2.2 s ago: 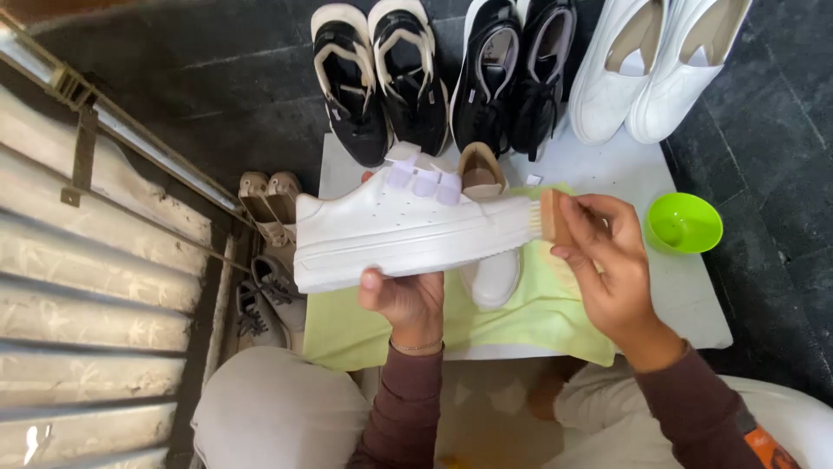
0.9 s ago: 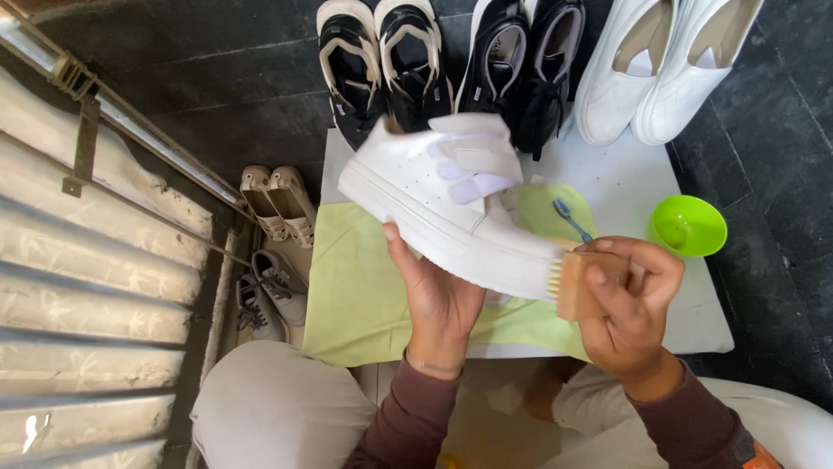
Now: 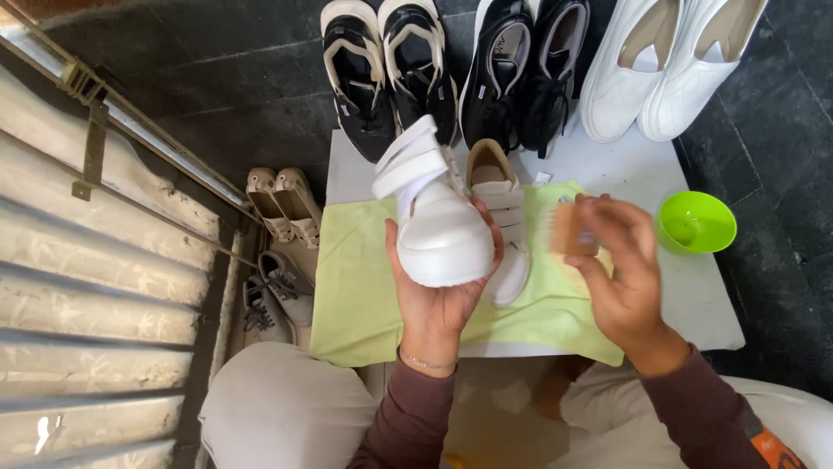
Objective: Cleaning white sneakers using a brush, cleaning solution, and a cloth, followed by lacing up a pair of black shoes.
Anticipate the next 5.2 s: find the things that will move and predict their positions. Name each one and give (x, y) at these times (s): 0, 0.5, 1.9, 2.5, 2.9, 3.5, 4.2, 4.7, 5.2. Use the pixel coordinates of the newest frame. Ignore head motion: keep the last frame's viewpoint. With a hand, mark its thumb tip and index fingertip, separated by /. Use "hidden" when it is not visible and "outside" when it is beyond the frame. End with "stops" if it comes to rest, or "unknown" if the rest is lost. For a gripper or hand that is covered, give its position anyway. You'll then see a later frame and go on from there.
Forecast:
white velcro-strap sneaker: (436, 215) (428, 224) (481, 253) (416, 218) (405, 216) (395, 213) (380, 208) (402, 190) (484, 201)
wooden scrub brush: (566, 229) (547, 246) (558, 256) (528, 299) (525, 287) (538, 261) (492, 306) (524, 282) (488, 310)
left hand: (386, 215)/(450, 196) (376, 215)/(451, 194) (418, 233)/(466, 198) (376, 221)/(409, 177) (368, 237)/(392, 197) (398, 243)/(434, 226) (402, 231)/(379, 209) (428, 215)/(383, 192) (456, 213)/(434, 167)
right hand: (564, 255)/(581, 209) (562, 265)/(554, 233) (554, 280)/(567, 219) (539, 315)/(523, 296) (528, 295)/(524, 265) (535, 279)/(548, 231) (495, 344)/(500, 296) (525, 311)/(528, 269) (509, 337)/(478, 312)

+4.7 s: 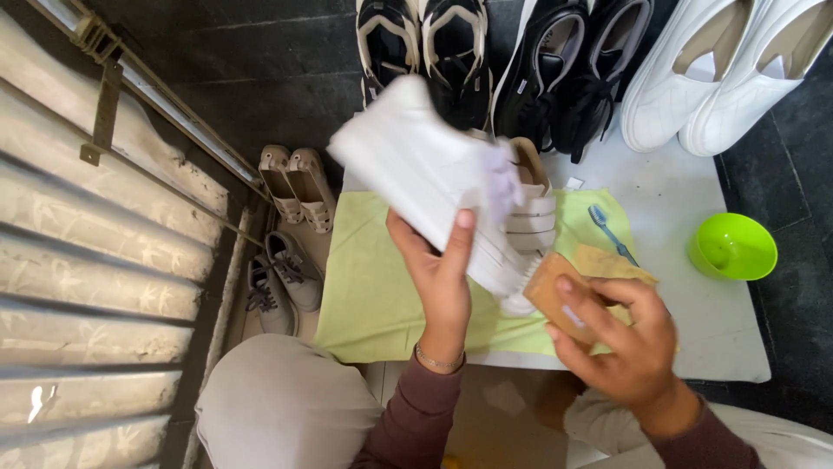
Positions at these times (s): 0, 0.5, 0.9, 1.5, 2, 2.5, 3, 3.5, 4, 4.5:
white velcro-strap sneaker: (436, 189) (527, 208) (557, 252) (555, 288) (591, 294) (613, 327) (658, 253) (514, 252) (516, 314) (522, 329)
wooden scrub brush: (560, 297) (521, 326) (602, 233) (607, 256) (674, 201) (683, 217) outside (618, 319) (596, 264) (588, 267)
left hand: (464, 219)/(414, 189) (496, 220)/(473, 166) (539, 251)/(542, 187) (551, 287)/(566, 221) (549, 304)/(581, 240) (543, 317)/(601, 263) (453, 209)/(488, 241) (461, 241)/(474, 257) (479, 309)/(536, 249) (494, 315)/(555, 252)
right hand: (557, 327)/(566, 284) (541, 357)/(510, 328) (611, 258)/(598, 238) (621, 285)/(595, 258) (723, 241)/(681, 206) (704, 328)/(678, 173) (823, 275)/outside (631, 362)/(636, 309) (574, 280)/(575, 271) (585, 283)/(574, 278)

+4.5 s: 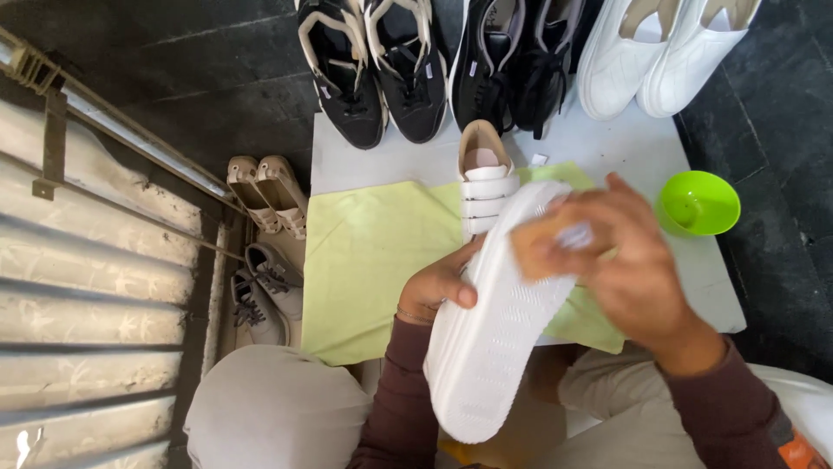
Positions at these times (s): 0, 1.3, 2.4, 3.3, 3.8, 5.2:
white velcro-strap sneaker: (495, 313) (464, 234) (456, 212) (495, 206) (416, 210) (478, 194)
wooden scrub brush: (549, 245) (523, 302) hidden hidden hidden hidden
yellow wiping cloth: (646, 299) (646, 299) (575, 240) (574, 193) (554, 238) (530, 309)
left hand: (464, 302)/(523, 233) (430, 241)/(430, 188) (413, 201)/(382, 164) (532, 253)/(443, 173) (440, 230)/(357, 194) (482, 238)/(494, 230)
right hand: (548, 261)/(536, 257) (543, 341)/(508, 310) (566, 259)/(592, 222) (550, 264)/(529, 222) (520, 299)/(492, 263) (505, 348)/(521, 344)

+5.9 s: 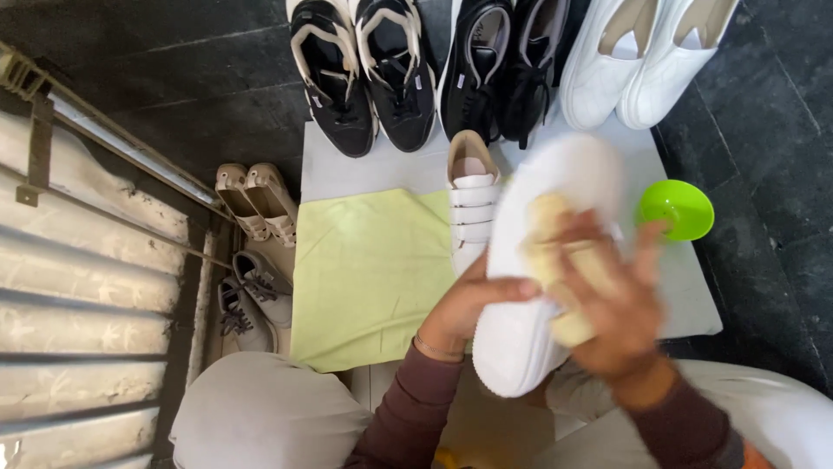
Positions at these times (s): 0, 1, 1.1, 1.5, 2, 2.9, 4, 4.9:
white velcro-strap sneaker: (534, 267) (556, 323) (562, 344) (582, 329) (542, 334) (573, 286) (435, 225) (454, 198)
yellow wiping cloth: (566, 261) (692, 233) (691, 248) (718, 238) (604, 227) (681, 198) (508, 288) (501, 267)
left hand: (526, 292)/(537, 228) (523, 316)/(551, 305) (522, 314)/(551, 319) (557, 323)/(576, 293) (533, 289)/(553, 287) (534, 265)/(571, 269) (398, 222)/(432, 196) (446, 234)/(397, 191)
right hand: (544, 291)/(553, 261) (671, 283)/(641, 211) (642, 264)/(647, 251) (708, 195)/(677, 216) (583, 318)/(539, 244) (681, 211)/(679, 151) (504, 310)/(495, 264) (490, 302)/(474, 270)

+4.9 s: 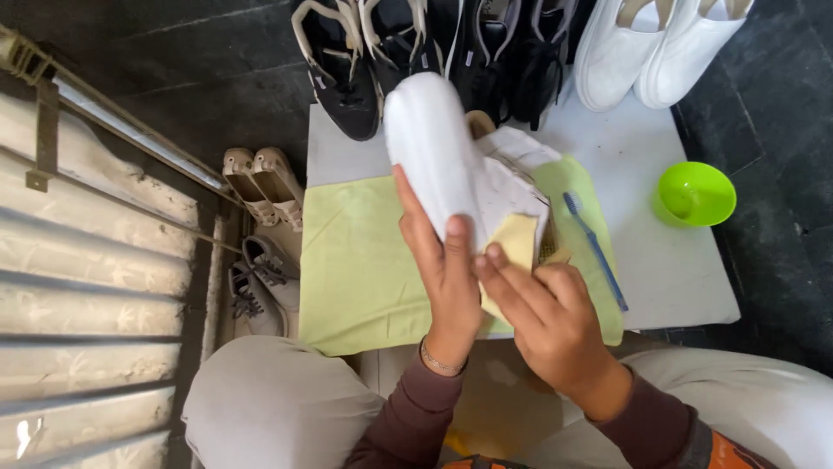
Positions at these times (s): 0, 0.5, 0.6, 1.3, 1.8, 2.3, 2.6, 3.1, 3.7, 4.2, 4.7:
white velcro-strap sneaker: (462, 182) (452, 205) (468, 200) (465, 222) (495, 243) (482, 225) (428, 219) (385, 251) (413, 261) (402, 260) (395, 272)
yellow wiping cloth: (510, 254) (568, 287) (544, 271) (611, 220) (600, 222) stops
left hand: (454, 220)/(402, 175) (416, 205)/(384, 163) (435, 208)/(407, 165) (397, 217)/(469, 185) (430, 244)/(496, 203) (446, 238)/(466, 212) (407, 220)/(436, 202) (344, 228)/(369, 213) (393, 233)/(376, 227) (401, 249)/(392, 205) (388, 230)/(386, 205)
right hand: (500, 290)/(483, 258) (583, 304)/(554, 271) (556, 286)/(519, 244) (600, 213)/(613, 186) (572, 296)/(559, 255) (590, 253)/(575, 237) (503, 213)/(486, 195) (457, 223)/(465, 207) (443, 219)/(441, 219) (424, 209)/(423, 213) (346, 211)/(346, 214)

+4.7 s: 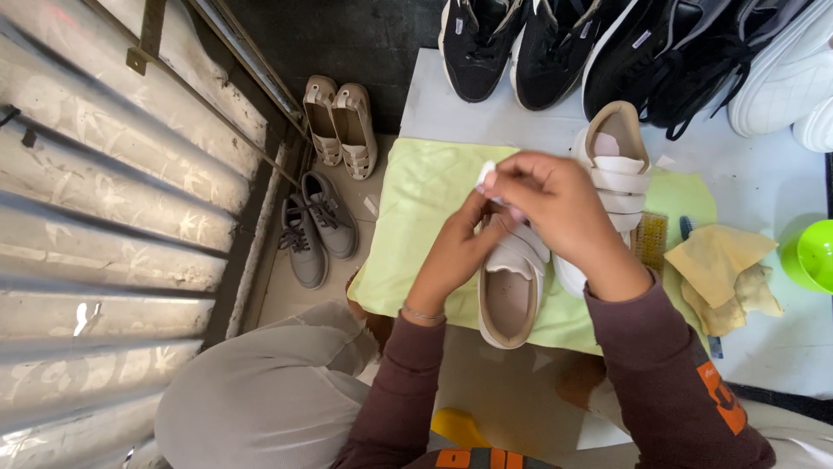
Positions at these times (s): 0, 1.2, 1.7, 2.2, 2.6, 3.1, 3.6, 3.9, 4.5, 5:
white velcro-strap sneaker: (513, 267) (522, 261) (521, 254) (524, 254) (525, 257) (523, 259) (522, 258) stops
left hand: (515, 219)/(511, 189) (553, 284)/(524, 203) (536, 260)/(523, 197) (526, 266)/(517, 203) (514, 255)/(526, 212) (520, 252)/(520, 198) (518, 254)/(504, 184) (512, 238)/(490, 219) (496, 221)/(489, 217) (491, 223)/(493, 208)
right hand: (487, 187)/(484, 190) (522, 169)/(512, 184) (542, 277)/(552, 271) (594, 232)/(572, 227) (564, 314)/(557, 307) (522, 238)/(555, 184) (524, 257)/(530, 203) (542, 202)/(528, 203) (530, 210)/(511, 204) (539, 213)/(526, 205)

